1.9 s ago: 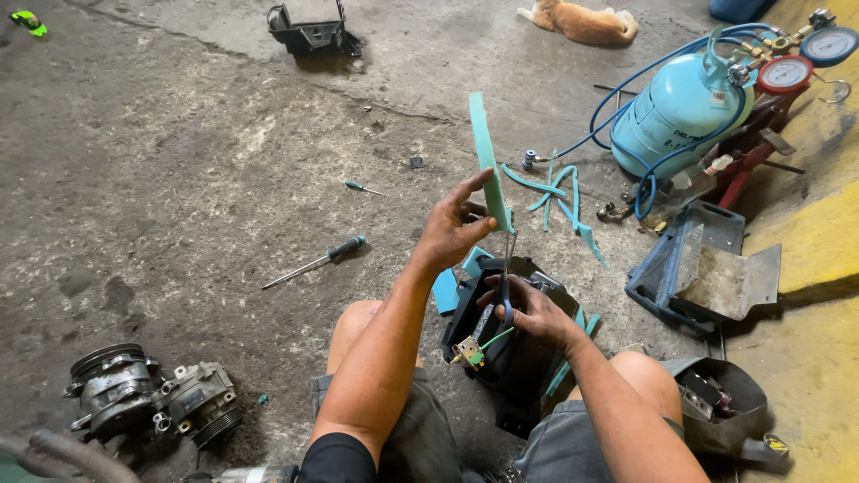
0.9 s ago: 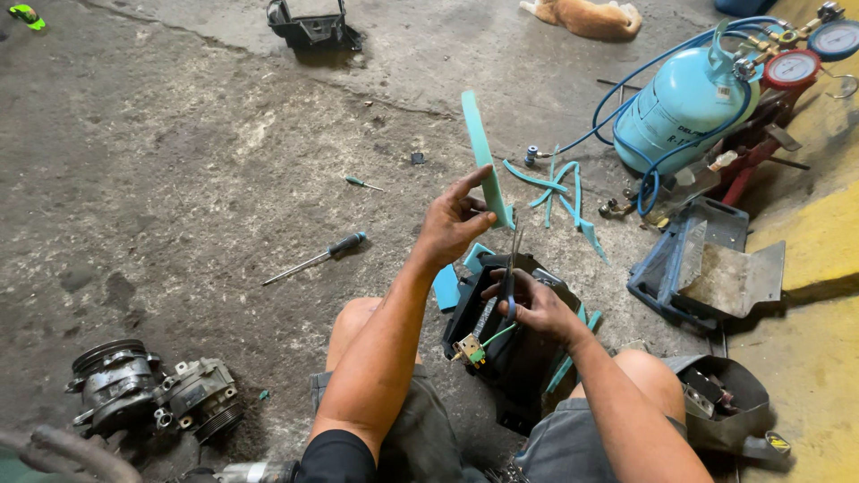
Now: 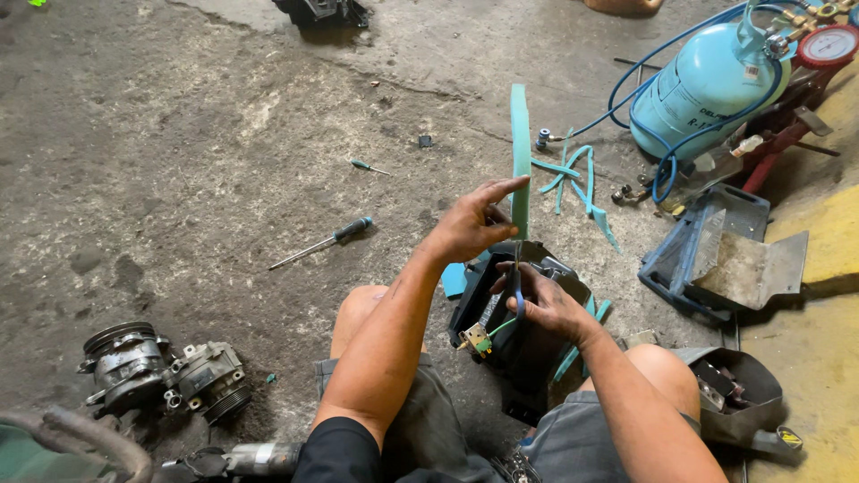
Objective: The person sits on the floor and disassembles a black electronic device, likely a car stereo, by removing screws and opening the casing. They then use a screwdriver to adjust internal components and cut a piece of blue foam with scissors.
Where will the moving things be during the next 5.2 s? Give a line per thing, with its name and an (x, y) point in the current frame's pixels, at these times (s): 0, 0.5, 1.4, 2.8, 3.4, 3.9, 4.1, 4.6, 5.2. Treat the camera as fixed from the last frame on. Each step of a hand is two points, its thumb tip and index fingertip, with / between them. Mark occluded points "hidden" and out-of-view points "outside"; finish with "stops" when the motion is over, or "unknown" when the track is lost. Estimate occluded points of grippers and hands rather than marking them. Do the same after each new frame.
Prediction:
right hand: (508, 305)/(500, 267) (509, 300)/(502, 270) (513, 299)/(506, 279) stops

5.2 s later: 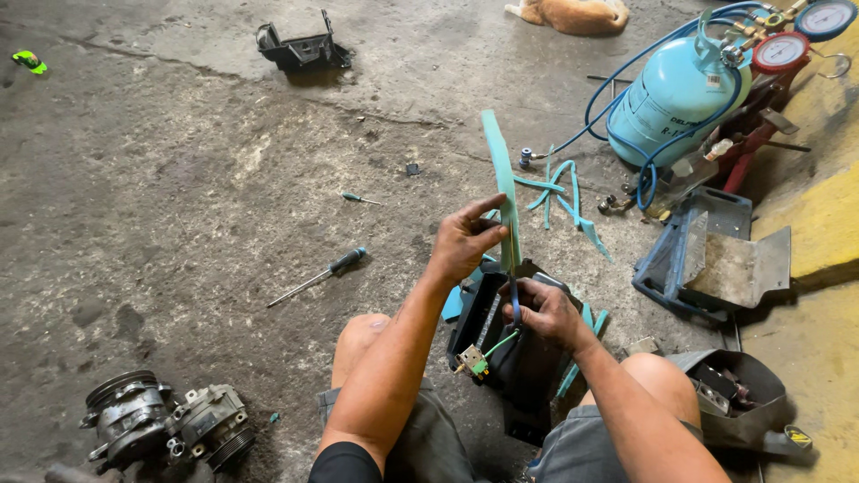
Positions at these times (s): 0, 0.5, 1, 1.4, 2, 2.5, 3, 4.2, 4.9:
long turquoise foam strip: (506, 186) (520, 185) (514, 184) (519, 190) (520, 195) (502, 198) (505, 206) stops
left hand: (505, 232)/(503, 198) (516, 243)/(516, 208) (513, 236)/(511, 205) (516, 236)/(515, 217) (517, 237)/(517, 218) (507, 220)/(500, 218) (499, 218)/(495, 206) (505, 229)/(491, 220) (502, 226)/(486, 221)

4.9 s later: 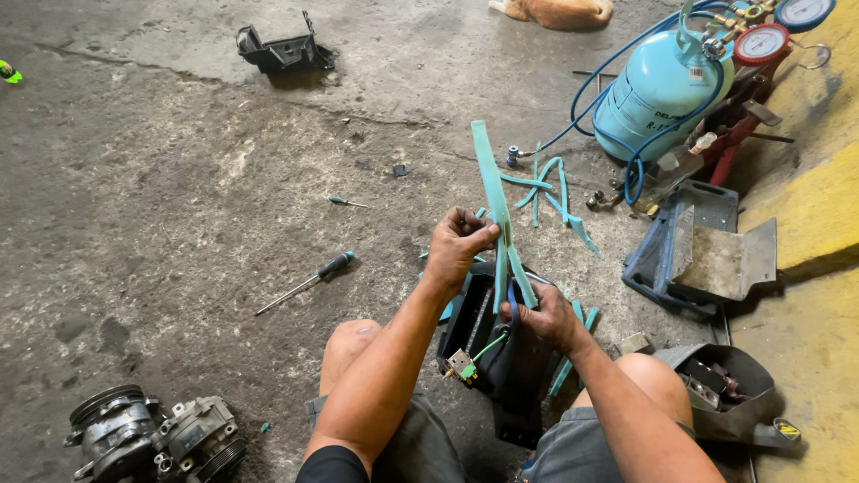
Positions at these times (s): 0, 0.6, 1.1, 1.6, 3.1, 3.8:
long turquoise foam strip: (498, 212) (493, 204) (502, 219) (497, 219) (493, 225) (499, 237)

